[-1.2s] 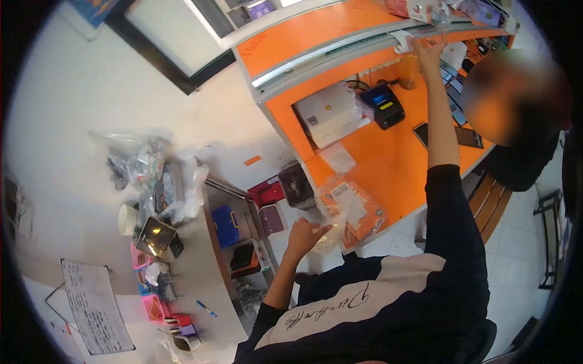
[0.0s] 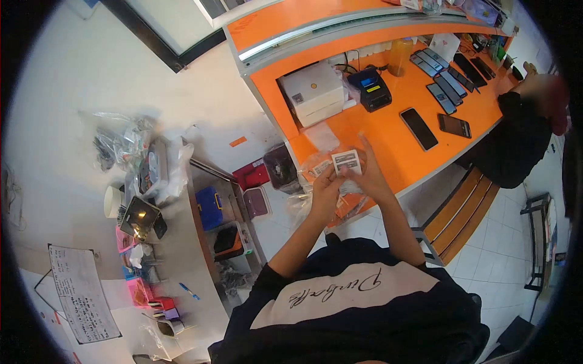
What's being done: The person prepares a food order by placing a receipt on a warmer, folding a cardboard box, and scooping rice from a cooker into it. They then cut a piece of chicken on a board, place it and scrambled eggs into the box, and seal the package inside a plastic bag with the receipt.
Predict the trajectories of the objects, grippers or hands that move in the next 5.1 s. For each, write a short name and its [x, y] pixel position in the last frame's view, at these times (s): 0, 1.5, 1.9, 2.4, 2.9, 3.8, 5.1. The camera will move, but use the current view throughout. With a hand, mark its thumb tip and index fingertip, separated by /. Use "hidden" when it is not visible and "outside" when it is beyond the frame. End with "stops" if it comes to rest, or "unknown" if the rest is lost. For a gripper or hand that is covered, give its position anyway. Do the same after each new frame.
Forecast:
white printed paper receipt: [346, 163] [349, 185] hidden hidden hidden hidden hidden
left hand: [345, 173]/[345, 160] [351, 203]/[335, 176] [307, 277]/[300, 266] [261, 360]/[261, 355] outside outside [256, 351]/[261, 351]
right hand: [345, 169]/[362, 135] [367, 203]/[370, 210] [379, 197]/[381, 197] [273, 285]/[272, 278] outside outside [255, 362]/[252, 361]

